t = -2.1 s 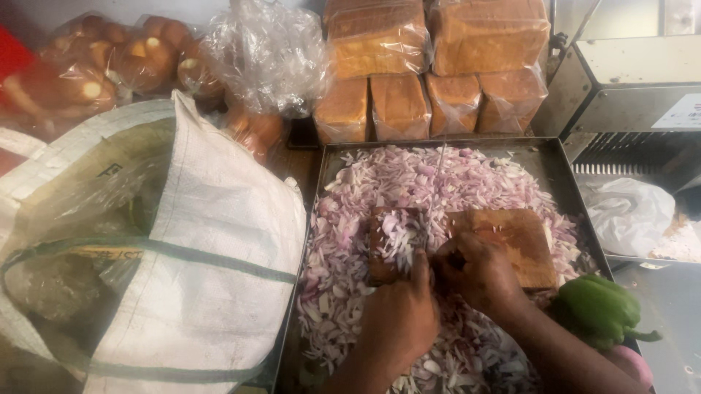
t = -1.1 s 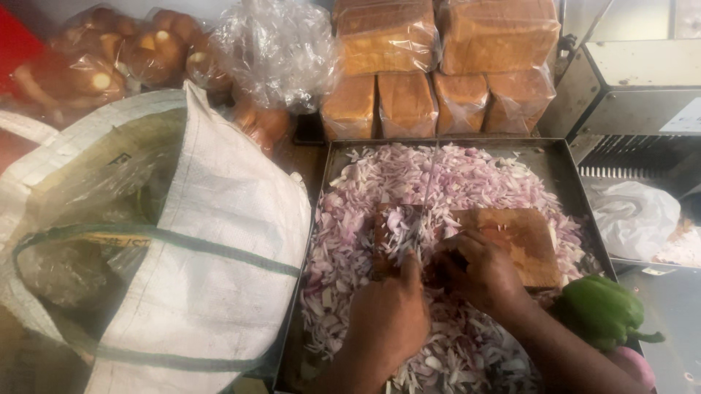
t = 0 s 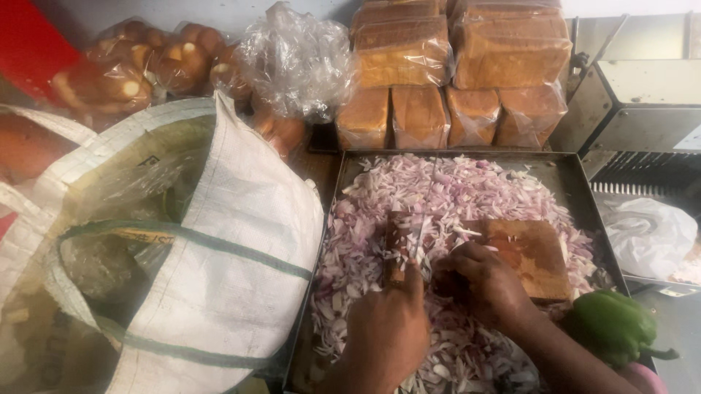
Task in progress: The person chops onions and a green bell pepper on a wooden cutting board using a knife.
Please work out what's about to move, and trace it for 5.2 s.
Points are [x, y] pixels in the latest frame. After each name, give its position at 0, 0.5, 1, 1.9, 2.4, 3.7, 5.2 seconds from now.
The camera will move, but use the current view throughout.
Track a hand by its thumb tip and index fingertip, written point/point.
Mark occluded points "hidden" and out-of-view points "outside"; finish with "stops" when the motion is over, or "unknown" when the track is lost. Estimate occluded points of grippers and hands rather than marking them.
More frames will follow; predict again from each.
long kitchen knife: [422, 230] [429, 225] [426, 217] [498, 243] [412, 222] [405, 241] [382, 228]
sliced red onion portion: [429, 241] [433, 237] [434, 237] [433, 244] [382, 239] hidden hidden
peeled red onion: [645, 380] [645, 380] [645, 380] [645, 380] [645, 380] [649, 387] [429, 250]
left hand: [416, 311]/[409, 259] [423, 306]/[415, 261] [422, 301]/[415, 254] [480, 323]/[463, 281] [412, 299]/[401, 259] [407, 341]/[393, 314] [390, 324]/[377, 284]
right hand: [443, 282]/[438, 264] [443, 273]/[443, 262] [446, 275]/[447, 263] [588, 246]/[595, 228] [580, 324]/[586, 302] outside/[659, 371] [442, 277]/[448, 247]

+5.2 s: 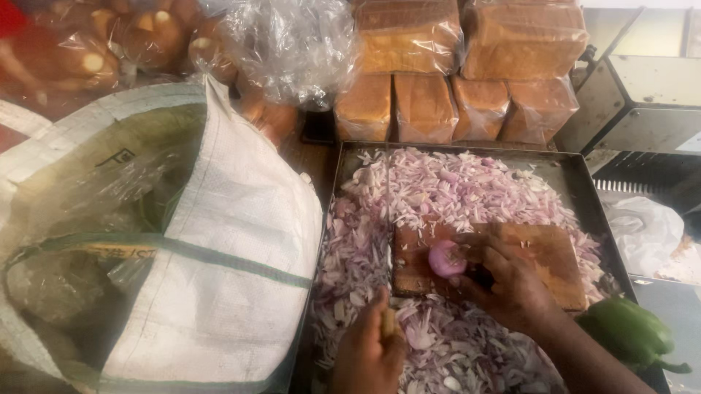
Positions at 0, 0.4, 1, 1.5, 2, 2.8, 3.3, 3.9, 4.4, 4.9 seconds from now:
long kitchen knife: [388, 230] [389, 221] [436, 229] [431, 228] [434, 217] [435, 222] [440, 208] stops
left hand: [399, 333]/[384, 290] [390, 338]/[370, 295] [415, 341]/[403, 287] [423, 320]/[413, 271] [427, 308]/[410, 258] [429, 330]/[415, 275] [433, 317]/[417, 268] [437, 317]/[420, 271] [437, 320]/[420, 271] [439, 323]/[422, 269]
right hand: [455, 284]/[461, 252] [458, 278]/[460, 259] [452, 273]/[459, 257] [450, 273]/[453, 252] [451, 269]/[453, 249] [451, 273]/[459, 257] [453, 270]/[454, 248] [452, 274]/[455, 251] [452, 271]/[452, 248] [448, 275]/[454, 251]

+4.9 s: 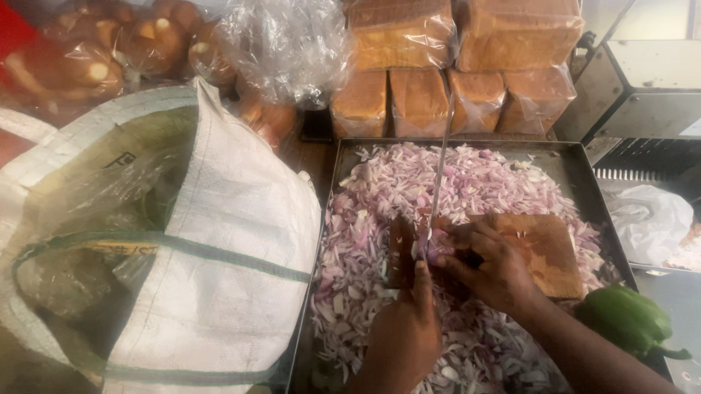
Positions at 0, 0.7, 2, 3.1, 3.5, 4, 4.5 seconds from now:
long kitchen knife: [435, 202] [430, 241] [440, 203] [432, 215] [434, 209] [439, 210] [440, 208]
left hand: [431, 311]/[415, 259] [425, 343]/[404, 286] [439, 320]/[424, 264] [432, 336]/[413, 278] [430, 330]/[413, 277] [436, 316]/[423, 264] [437, 319]/[418, 268]

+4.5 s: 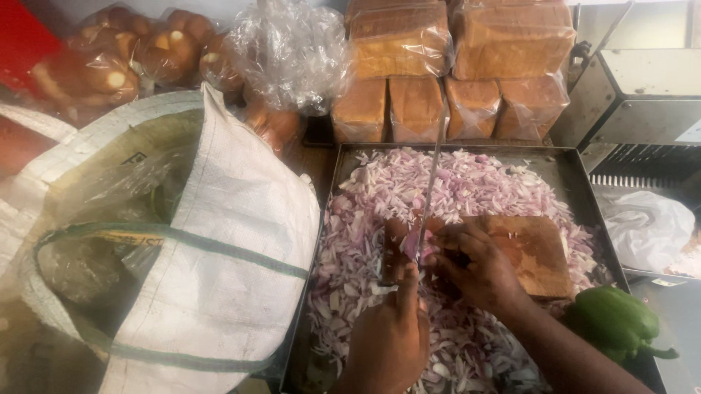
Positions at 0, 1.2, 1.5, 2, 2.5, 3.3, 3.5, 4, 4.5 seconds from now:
long kitchen knife: [427, 206] [433, 203] [427, 206] [423, 216] [423, 233] [430, 209] [426, 228] [437, 209] [433, 206]
left hand: [423, 314]/[406, 264] [424, 311]/[411, 263] [421, 317]/[404, 268] [421, 321]/[404, 276] [418, 340]/[403, 292] [427, 304]/[409, 262] [419, 329]/[402, 284] [431, 307]/[416, 263] [423, 306]/[408, 266]

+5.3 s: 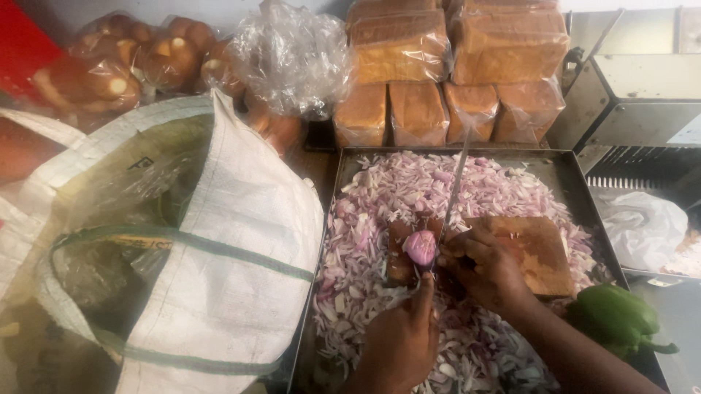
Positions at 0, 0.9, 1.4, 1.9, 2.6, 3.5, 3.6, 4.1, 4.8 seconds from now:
long kitchen knife: [447, 217] [424, 246] [435, 222] [427, 259] [390, 239] [391, 240] [403, 249] [417, 243] [417, 240]
peeled red onion: [421, 247] [424, 253] [424, 246] [420, 242] [420, 242] [432, 239] stops
peeled red onion half: hidden hidden hidden [446, 238] [508, 239] [516, 243] stops
left hand: [435, 322]/[423, 270] [404, 372]/[397, 319] [412, 329]/[407, 279] [406, 358]/[401, 301] [384, 338]/[374, 289] [391, 345]/[385, 296] [395, 344]/[388, 296] [399, 342]/[389, 295] [405, 349]/[396, 300]
right hand: [448, 264]/[450, 252] [433, 268]/[441, 238] [433, 267]/[441, 235] [444, 247]/[451, 225] [509, 256]/[499, 235] [432, 259]/[420, 226] [433, 265]/[425, 225] [440, 256]/[432, 232] [425, 247]/[438, 242]

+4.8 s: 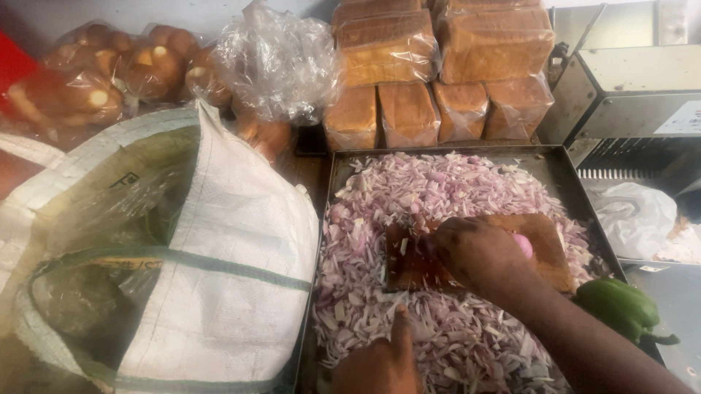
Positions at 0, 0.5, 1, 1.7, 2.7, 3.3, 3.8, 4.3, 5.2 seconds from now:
long kitchen knife: [414, 243] [413, 241] [418, 235] [420, 227] [427, 221] [426, 218] [431, 218] [436, 219] [440, 213]
left hand: [408, 356]/[396, 305] [411, 341]/[393, 290] [416, 348]/[400, 287] [420, 334]/[406, 281] [423, 325]/[409, 269] [426, 325]/[413, 270] [431, 318]/[415, 263] [433, 324]/[418, 270] [433, 313]/[419, 262]
right hand: [424, 250]/[435, 244] [436, 256]/[437, 248] [436, 255]/[438, 249] [449, 261]/[429, 244] [443, 262]/[436, 248] [439, 269]/[431, 243] [443, 264]/[439, 246] stops

